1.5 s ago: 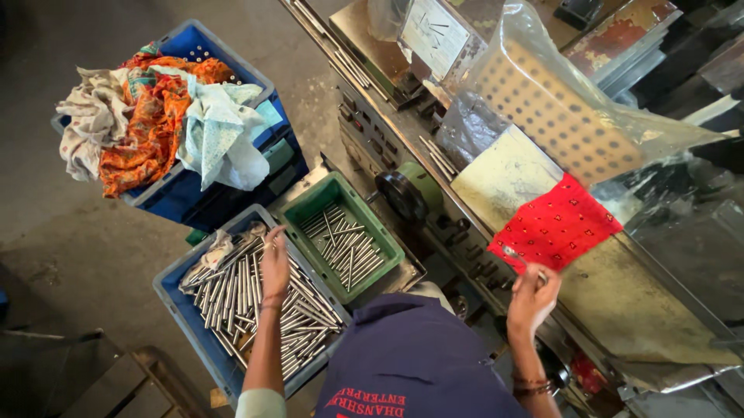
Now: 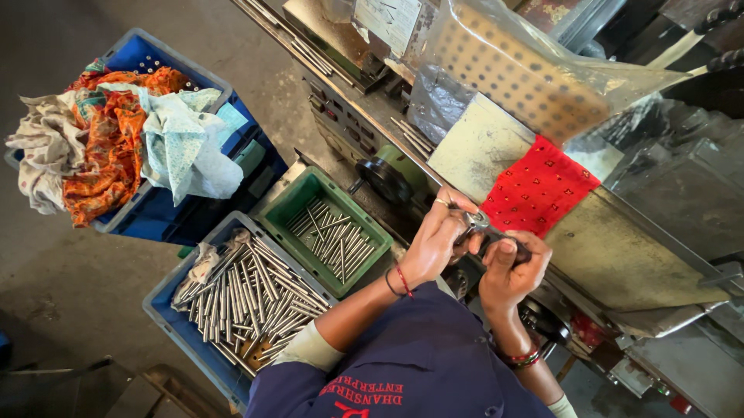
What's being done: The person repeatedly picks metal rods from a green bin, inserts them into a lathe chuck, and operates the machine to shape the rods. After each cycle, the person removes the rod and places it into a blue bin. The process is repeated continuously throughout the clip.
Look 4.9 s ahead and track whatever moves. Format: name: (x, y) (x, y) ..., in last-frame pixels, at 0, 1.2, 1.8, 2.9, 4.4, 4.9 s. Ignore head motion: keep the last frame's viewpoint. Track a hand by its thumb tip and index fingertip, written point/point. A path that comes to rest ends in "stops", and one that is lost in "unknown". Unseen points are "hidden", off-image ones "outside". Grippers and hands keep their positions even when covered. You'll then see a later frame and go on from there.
steel rod: (460, 236) (464, 231) (457, 233) (434, 252) (568, 205) (623, 159)
metal lathe dog clamp: (480, 224) (475, 219) (478, 227) (459, 210) (574, 198) (624, 116)
small metal tightening key: hidden (504, 233) (495, 230) (488, 227) (604, 214) hidden
left hand: (461, 216)/(470, 210) (460, 218)/(467, 207) (471, 235)/(471, 217) (472, 209)/(467, 213) (602, 197)/(584, 198) (647, 115)/(645, 118)
right hand: (506, 248)/(519, 238) (521, 240)/(503, 241) (512, 229)/(492, 238) (500, 230)/(498, 224) (613, 214)/(612, 215) outside

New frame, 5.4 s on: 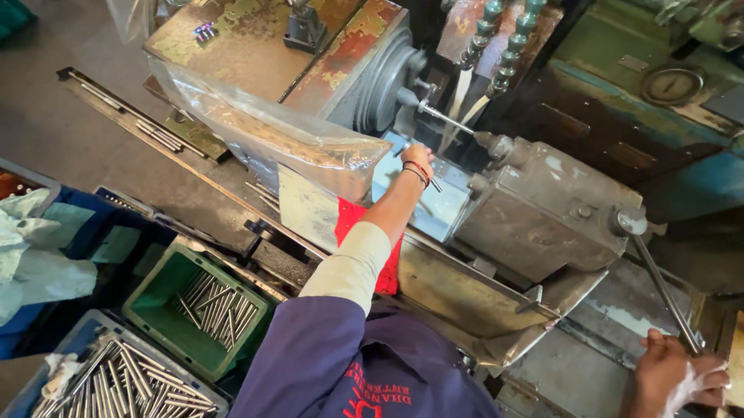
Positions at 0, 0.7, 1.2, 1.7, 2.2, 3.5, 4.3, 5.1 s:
steel rod: (427, 176) (434, 162) (436, 131) (435, 152) (440, 131) (451, 118) (450, 117) (441, 120)
steel rod: (448, 120) (448, 120) (450, 124) (431, 157) (438, 144) (444, 133) hidden (318, 256)
metal lathe dog clamp: (406, 149) (413, 139) (412, 118) (417, 125) (423, 115) (426, 103) (423, 101) (416, 108)
metal lathe dog clamp: (423, 106) (423, 106) (424, 109) (419, 120) (414, 130) (414, 120) (411, 116) (328, 251)
long metal tailstock lever: (665, 290) (664, 288) (656, 292) (649, 291) (649, 292) (655, 282) (661, 288) (661, 288)
left hand: (423, 131)/(424, 131) (427, 123)/(435, 121) (442, 97)/(431, 102) (430, 106)/(432, 109) (429, 106)/(430, 106) (430, 94)/(431, 89) (427, 99)/(423, 97) (331, 258)/(333, 237)
right hand: (655, 336)/(649, 346) (660, 334)/(652, 345) (655, 320)/(646, 329) (643, 319)/(634, 337) (645, 319)/(640, 332) (647, 322)/(646, 337) (572, 386)/(561, 389) (521, 390)/(507, 376)

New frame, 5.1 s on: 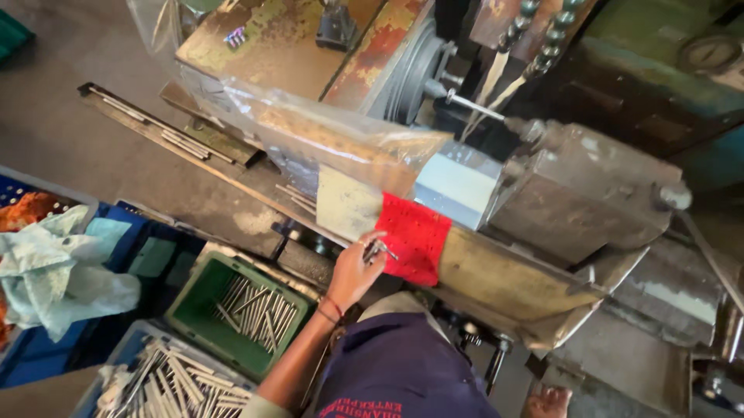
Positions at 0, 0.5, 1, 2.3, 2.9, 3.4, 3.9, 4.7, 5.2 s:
steel rod: (372, 252) (365, 297) (322, 325) (275, 315) hidden hidden hidden hidden hidden
steel rod: hidden hidden hidden hidden hidden (150, 386) (103, 383) (301, 357) (290, 367)
metal lathe dog clamp: (378, 247) (369, 293) (335, 315) (305, 288) (374, 317) (368, 308) (368, 305) (334, 298) (314, 321)
small metal tightening key: hidden (405, 334) (359, 328) hidden hidden hidden hidden hidden hidden
left hand: (387, 254)/(386, 233) (375, 301)/(366, 283) (335, 325)/(325, 309) (280, 301)/(283, 297) (156, 392)/(142, 384) (177, 399)/(155, 386) (77, 394)/(90, 394) (304, 318)/(320, 296) (299, 327)/(305, 313)
right hand: (573, 369)/(557, 358) (404, 301)/(393, 306) (362, 310)/(355, 322) (317, 292)/(328, 289) (383, 318)/(393, 319) (380, 312)/(386, 313) (380, 310)/(389, 311) (353, 311)/(363, 306) (340, 336)/(353, 327)

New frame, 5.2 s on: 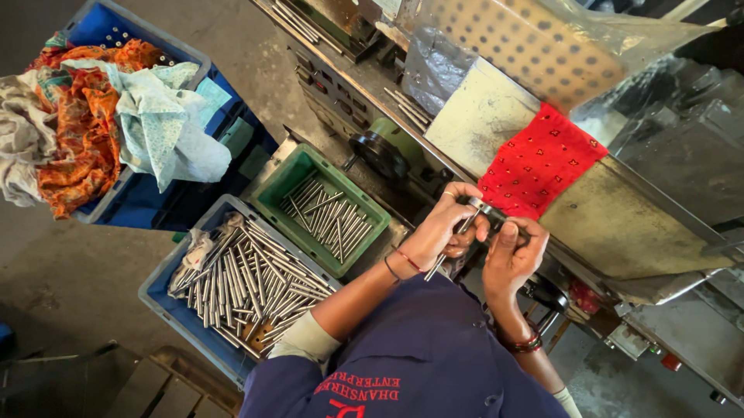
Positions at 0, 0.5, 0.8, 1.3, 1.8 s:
steel rod: (451, 246) (472, 237) (444, 226) (430, 244) (437, 247)
metal lathe dog clamp: (481, 208) (484, 223) (460, 213) (456, 208) (459, 206)
small metal tightening key: hidden (498, 223) (478, 223) (487, 223) (496, 223)
left hand: (471, 208)/(478, 196) (471, 224)/(472, 211) (448, 206)/(450, 197) (445, 208)/(450, 198) (476, 213)/(471, 206)
right hand: (510, 227)/(515, 224) (511, 224)/(496, 232) (500, 221)/(483, 235) (490, 224)/(492, 219) (493, 220)/(501, 218)

